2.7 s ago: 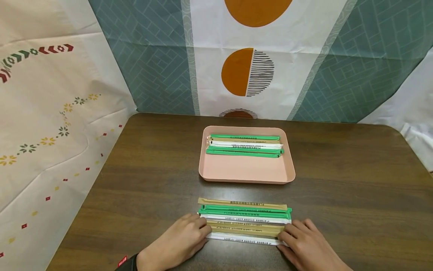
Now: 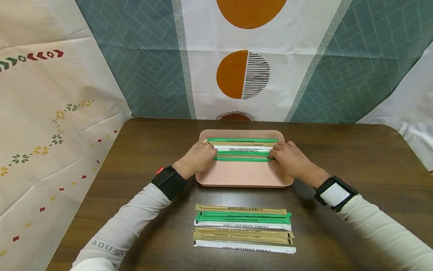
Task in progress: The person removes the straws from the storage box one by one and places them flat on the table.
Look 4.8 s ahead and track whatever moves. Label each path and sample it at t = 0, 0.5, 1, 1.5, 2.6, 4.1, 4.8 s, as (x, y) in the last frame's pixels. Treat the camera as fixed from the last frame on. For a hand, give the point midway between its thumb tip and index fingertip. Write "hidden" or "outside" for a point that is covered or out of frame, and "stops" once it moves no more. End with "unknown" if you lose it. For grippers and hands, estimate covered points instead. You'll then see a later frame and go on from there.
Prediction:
green paper-wrapped straw: (242, 160) (243, 161) (245, 168) (247, 184) (248, 258) (246, 252) (246, 252)
left hand: (209, 157) (210, 161) (210, 168) (208, 185) (208, 256) (215, 225) (210, 165)
right hand: (271, 162) (273, 163) (281, 169) (284, 188) (291, 262) (287, 232) (284, 170)

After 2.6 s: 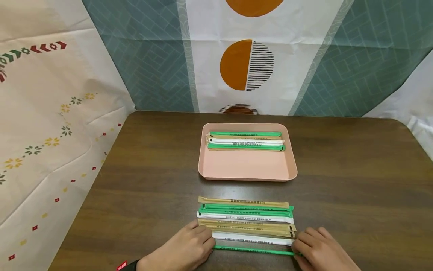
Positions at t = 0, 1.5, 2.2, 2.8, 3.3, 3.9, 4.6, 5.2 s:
green paper-wrapped straw: (246, 147) (246, 147) (246, 147) (247, 147) (247, 149) (247, 150) (251, 172) (245, 232)
left hand: (210, 247) (217, 217) (213, 158) (217, 148) (216, 150) (215, 151) (214, 174) (202, 231)
right hand: (293, 255) (290, 225) (287, 164) (277, 150) (276, 152) (279, 153) (292, 175) (287, 240)

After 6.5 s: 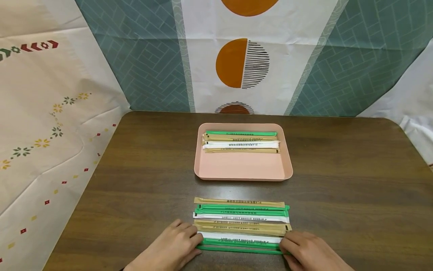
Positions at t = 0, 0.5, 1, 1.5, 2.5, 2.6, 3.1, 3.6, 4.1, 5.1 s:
brown paper-wrapped straw: (242, 151) (242, 151) (242, 151) (242, 151) (241, 153) (241, 152) (243, 162) (245, 197) (242, 221) (242, 230)
left hand: (198, 250) (196, 203) (205, 156) (215, 151) (213, 150) (213, 151) (211, 166) (217, 199) (213, 223) (211, 213)
right hand: (283, 255) (284, 214) (277, 166) (265, 153) (260, 153) (260, 152) (271, 167) (275, 200) (270, 224) (273, 217)

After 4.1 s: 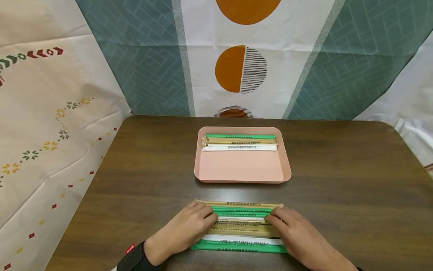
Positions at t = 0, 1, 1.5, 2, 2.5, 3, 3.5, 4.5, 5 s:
white paper-wrapped straw: (240, 147) (240, 147) (240, 147) (240, 147) (240, 147) (241, 150) (242, 154) (241, 206) (241, 219)
white paper-wrapped straw: (239, 149) (239, 149) (239, 149) (239, 149) (240, 150) (241, 153) (240, 158) stops
left hand: (213, 224) (211, 214) (212, 170) (214, 154) (214, 149) (215, 150) (214, 156) (207, 206) (205, 220)
right hand: (269, 224) (272, 218) (277, 177) (267, 159) (263, 153) (265, 156) (269, 156) (273, 210) (271, 226)

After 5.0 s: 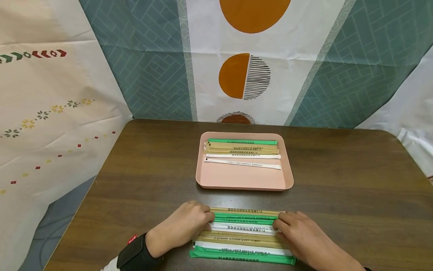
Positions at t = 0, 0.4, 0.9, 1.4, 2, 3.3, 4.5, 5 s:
white paper-wrapped straw: (243, 163) (243, 163) (243, 163) (243, 163) (243, 163) (244, 163) (242, 216) (242, 217)
left hand: (207, 228) (209, 227) (209, 226) (213, 208) (214, 166) (211, 164) (207, 217) (208, 215)
right hand: (274, 235) (274, 234) (273, 233) (275, 219) (275, 171) (276, 169) (274, 221) (273, 220)

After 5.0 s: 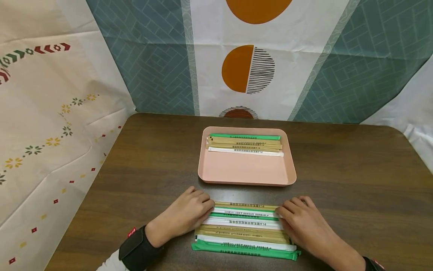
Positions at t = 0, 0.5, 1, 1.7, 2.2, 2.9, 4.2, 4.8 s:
white paper-wrapped straw: (246, 151) (246, 151) (246, 152) (247, 157) (247, 172) (244, 211) (242, 219) (242, 219)
left hand: (210, 210) (214, 168) (218, 152) (216, 155) (214, 172) (210, 216) (214, 180) (217, 147)
right hand: (276, 216) (284, 178) (273, 157) (274, 159) (278, 175) (275, 218) (274, 191) (270, 151)

